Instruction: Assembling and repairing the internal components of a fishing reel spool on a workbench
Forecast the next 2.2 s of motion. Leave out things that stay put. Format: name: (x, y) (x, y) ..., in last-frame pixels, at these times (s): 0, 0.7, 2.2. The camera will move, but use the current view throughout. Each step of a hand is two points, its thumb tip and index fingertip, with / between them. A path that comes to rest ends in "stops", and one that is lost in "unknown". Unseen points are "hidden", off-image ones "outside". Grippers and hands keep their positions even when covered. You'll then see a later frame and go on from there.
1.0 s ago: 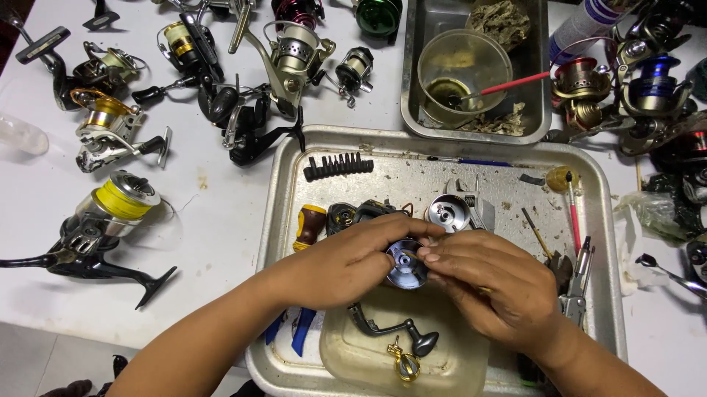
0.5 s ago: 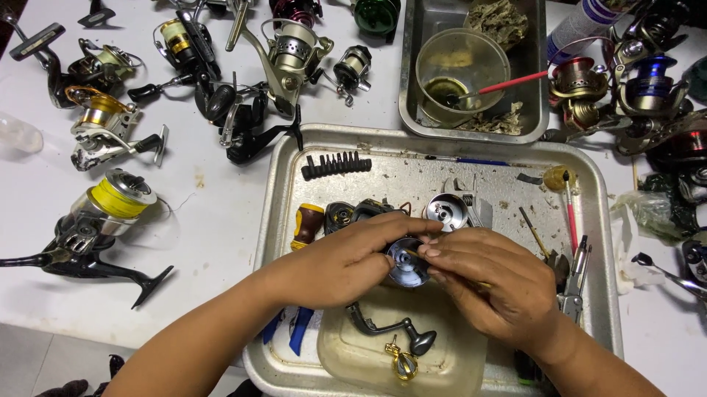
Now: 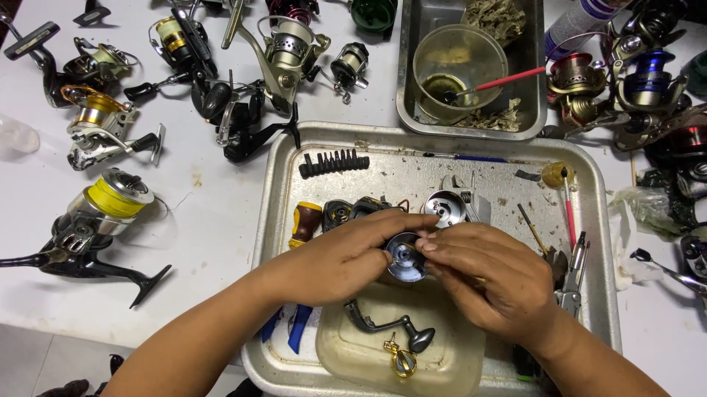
dark blue metal reel spool: (405, 258) (406, 259) (405, 224)
thin wooden-handled brush: (475, 278) (475, 278) (522, 216)
left hand: (387, 253)/(435, 220) (386, 256)/(438, 220) (384, 207)/(422, 196)
right hand: (428, 267)/(427, 251) (429, 268)/(428, 253) (519, 219)/(515, 199)

